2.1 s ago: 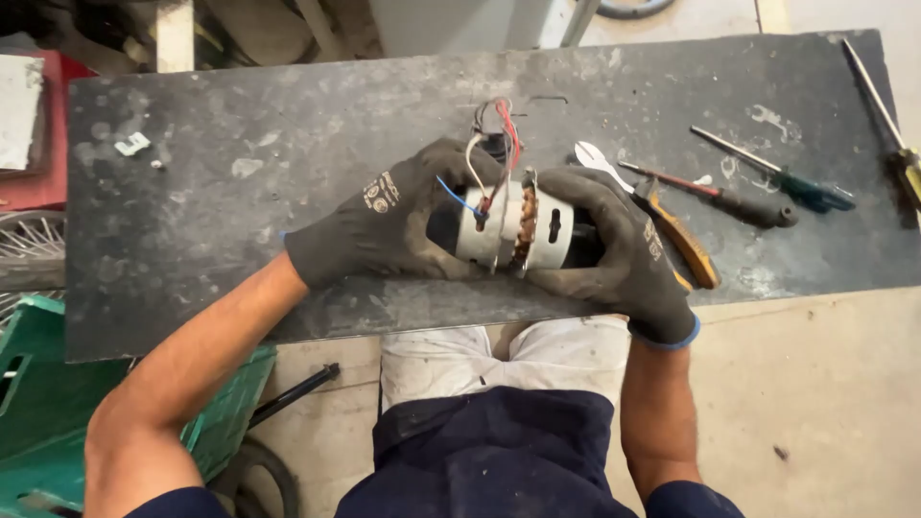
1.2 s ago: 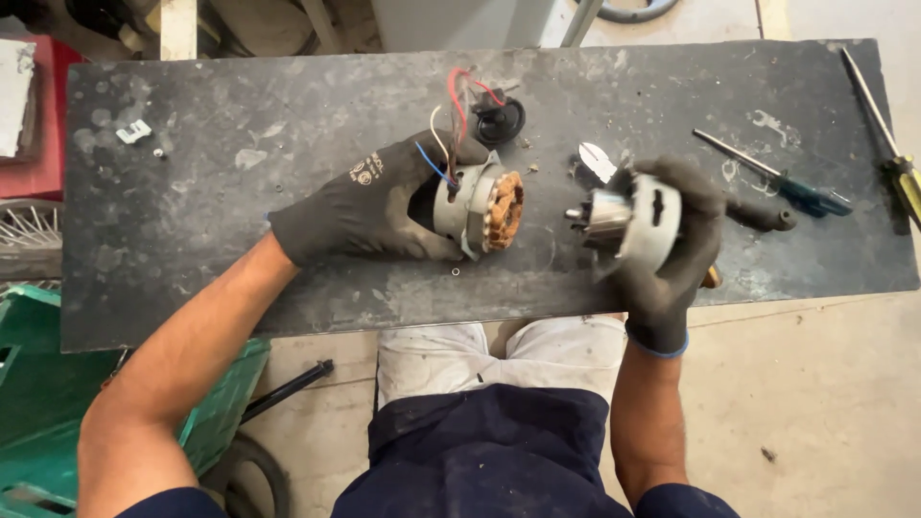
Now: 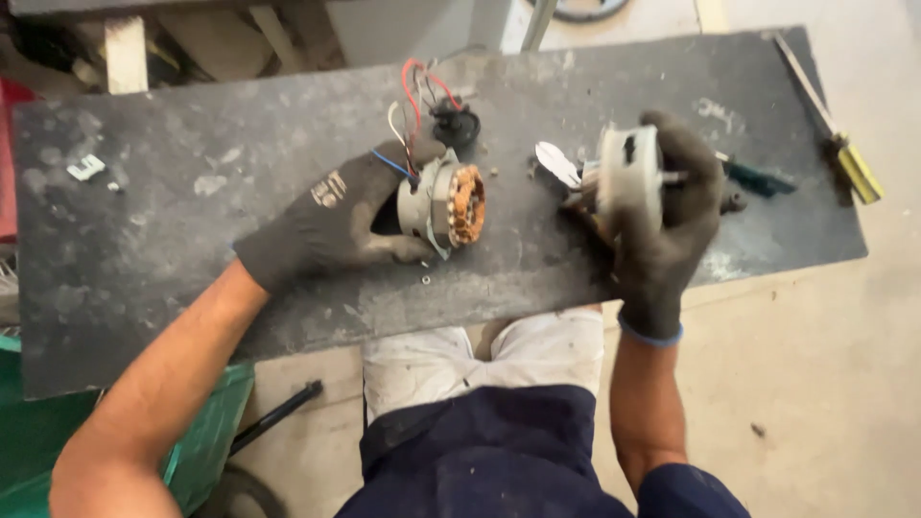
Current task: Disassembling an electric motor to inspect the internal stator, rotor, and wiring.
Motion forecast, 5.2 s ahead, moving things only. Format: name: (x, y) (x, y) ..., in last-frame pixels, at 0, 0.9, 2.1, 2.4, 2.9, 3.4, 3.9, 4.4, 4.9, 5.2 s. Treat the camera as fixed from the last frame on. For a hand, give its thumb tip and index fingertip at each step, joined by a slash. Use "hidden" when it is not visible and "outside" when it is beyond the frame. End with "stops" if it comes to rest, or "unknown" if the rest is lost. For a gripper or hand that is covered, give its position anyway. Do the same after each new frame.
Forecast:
motor housing half with copper stator and wires: (442, 203) (446, 201) (453, 179) (455, 174) (475, 184) (457, 151) (448, 155) stops
motor housing half with rotor and shaft: (627, 180) (720, 100) (731, 96) stops
small screw: (426, 265) (426, 265) (426, 265) (426, 265) (426, 265) (426, 265) (426, 265) (426, 265) (453, 253) (469, 247)
left hand: (435, 257)/(445, 157) (437, 253)/(450, 153) (434, 136)/(441, 127) (424, 134)/(437, 129) (459, 202)/(446, 121) (408, 152)/(417, 116) (135, 121)/(147, 91) (252, 209)/(233, 214) (249, 207)/(236, 211) (254, 224)/(231, 219)
right hand: (617, 187)/(661, 139) (684, 125)/(758, 42) (474, 203)/(481, 137) (476, 195)/(482, 135) (504, 186)/(509, 144) (481, 205)/(491, 139) (519, 192)/(511, 169) (450, 257)/(426, 225) (440, 279)/(439, 255) (470, 259)/(469, 235)

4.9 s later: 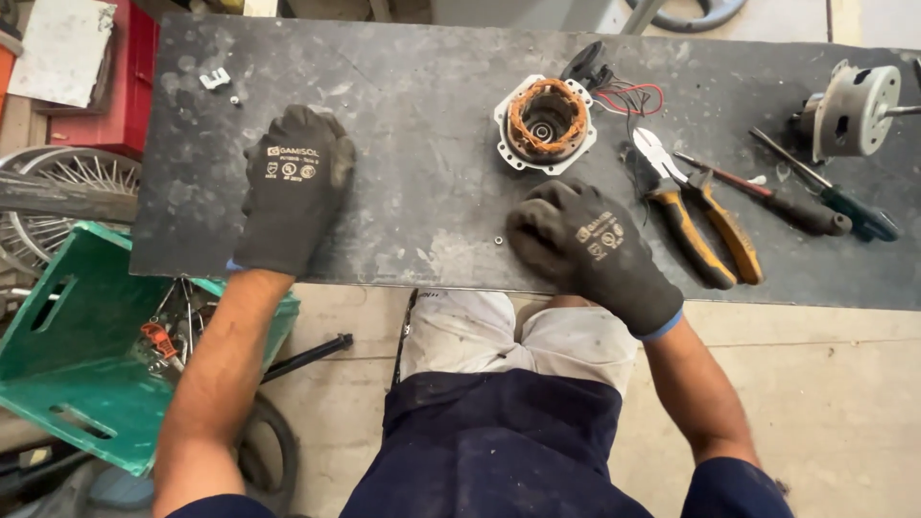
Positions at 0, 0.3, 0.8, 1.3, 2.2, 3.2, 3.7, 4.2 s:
small screw: (532, 220) (549, 218) (562, 224) (555, 222) (596, 194) (567, 189) stops
small metal nut: (498, 240) (498, 240) (498, 240) (498, 240) (584, 195) (571, 189) (564, 186) hidden
left hand: (342, 148)/(330, 150) (349, 161)/(327, 154) (307, 145)/(308, 156) (468, 310)/(464, 290) (598, 181)/(605, 172) (568, 182)/(568, 175) stops
right hand: (512, 246)/(515, 223) (548, 230)/(550, 207) (567, 224)/(571, 225) (547, 232)/(555, 214) (599, 200)/(605, 186) (562, 193)/(571, 183) stops

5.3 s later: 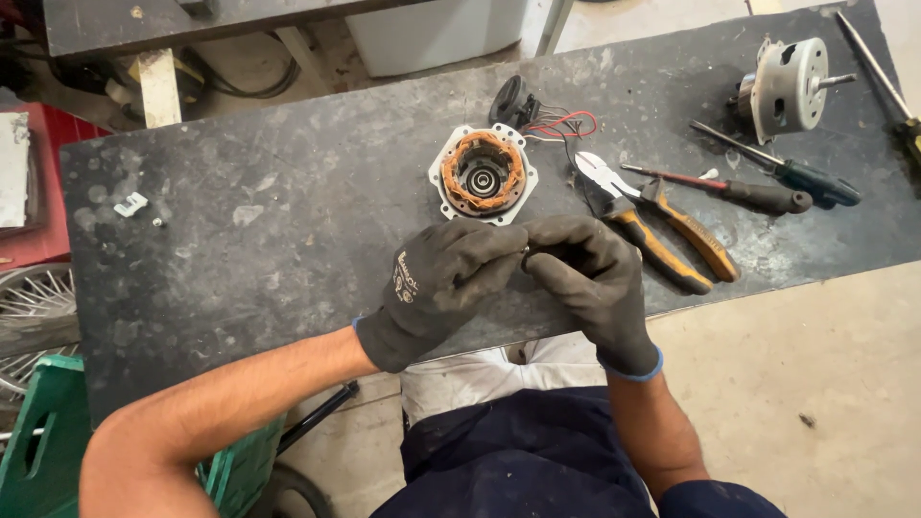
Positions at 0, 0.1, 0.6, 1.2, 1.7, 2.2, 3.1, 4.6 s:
left hand: (524, 265)/(515, 236) (515, 257)/(504, 227) (519, 273)/(520, 239) (476, 315)/(452, 300) (519, 227)/(523, 217) (511, 236)/(512, 227) (507, 243)/(519, 246) (506, 255)/(515, 225)

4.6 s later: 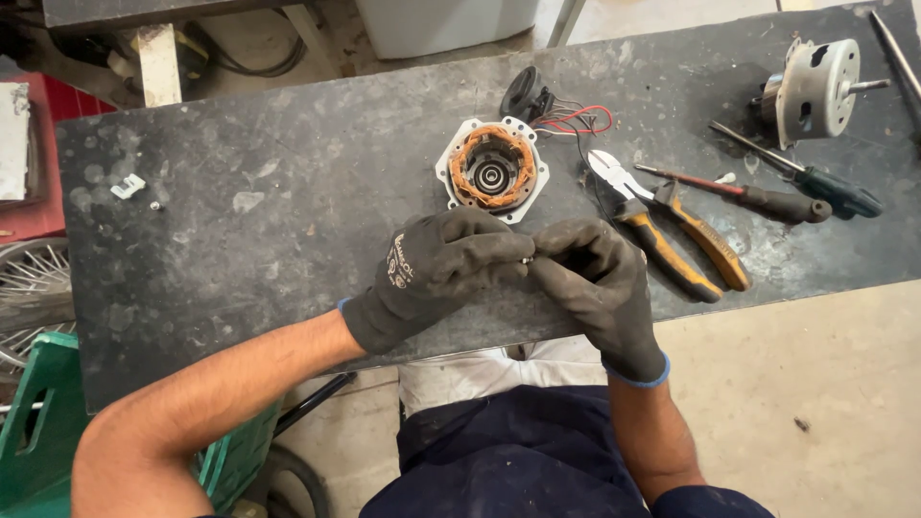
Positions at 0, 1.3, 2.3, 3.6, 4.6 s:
left hand: (512, 257)/(523, 226) (524, 284)/(540, 247) (524, 282)/(527, 232) (521, 277)/(527, 248) (519, 272)/(525, 238)

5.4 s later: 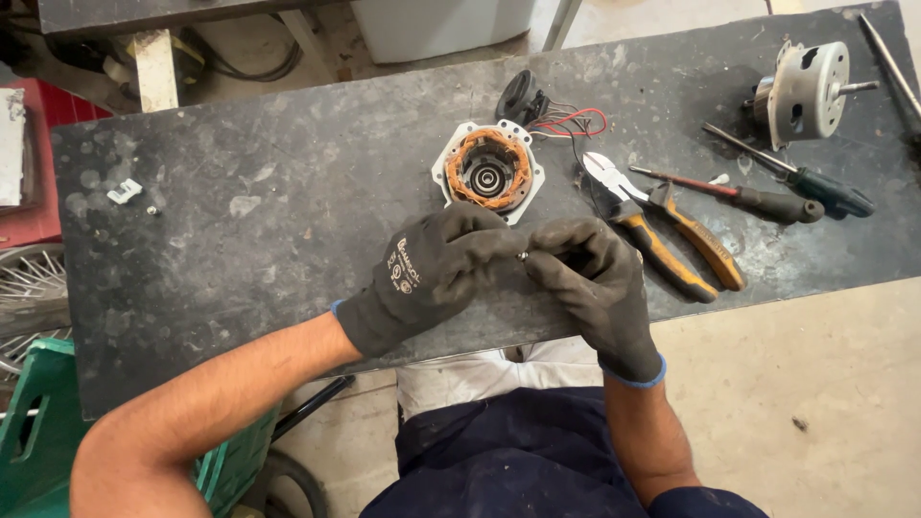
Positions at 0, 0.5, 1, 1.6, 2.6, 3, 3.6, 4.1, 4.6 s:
motor housing half with copper stator and wires: (488, 171) (488, 171) (488, 171) (488, 171) (488, 171) (488, 171) (480, 187) (528, 258) (520, 264)
left hand: (510, 264)/(517, 238) (517, 264)/(522, 239) (100, 205)/(169, 155) (89, 226)/(90, 200) (117, 199)/(102, 196) (513, 242)/(456, 125) (483, 154)/(485, 135) (539, 251)/(539, 189) (507, 233)/(529, 205)
right hand: (532, 256)/(547, 240) (535, 244)/(544, 232) (535, 257)/(531, 246) (537, 260)/(531, 252) (537, 260)/(530, 253) (592, 236)/(601, 203) (514, 286)/(565, 179) (493, 315)/(572, 192) (483, 320)/(541, 203)

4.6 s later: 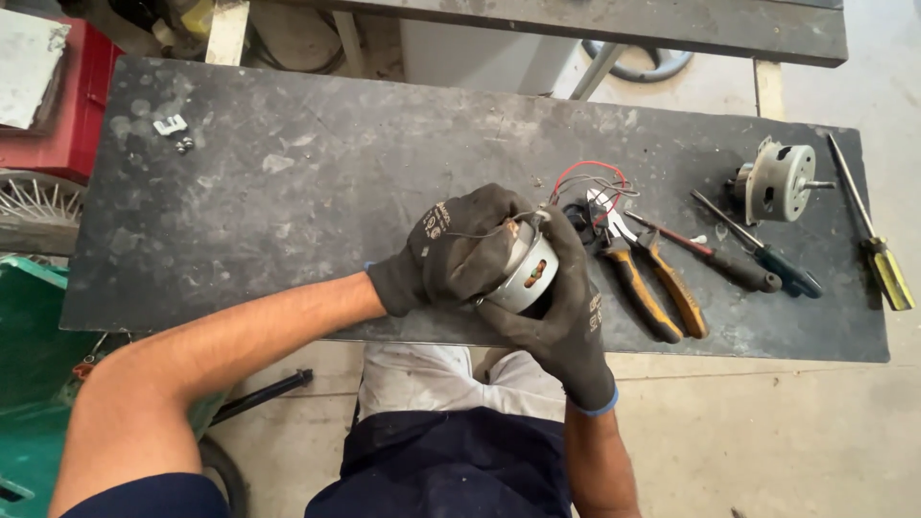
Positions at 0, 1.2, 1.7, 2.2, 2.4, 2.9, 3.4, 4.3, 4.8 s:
motor housing half with copper stator and wires: (518, 266) (530, 257) (558, 248) (551, 280) (551, 277) (467, 252) (432, 259) (430, 264) (433, 252)
left hand: (518, 226)/(540, 209) (522, 212)/(538, 195) (561, 300)/(556, 246) (545, 327)/(518, 301) (544, 333)/(507, 313) (471, 186)/(483, 228) (415, 206)/(418, 238) (431, 209)/(425, 237) (447, 183)/(434, 216)
right hand: (477, 305)/(549, 211) (495, 292)/(550, 223) (553, 280)/(583, 209) (526, 305)/(547, 232) (512, 310)/(567, 219) (567, 324)/(588, 266) (516, 385)/(576, 309) (481, 319)/(485, 287) (481, 311)/(483, 290)

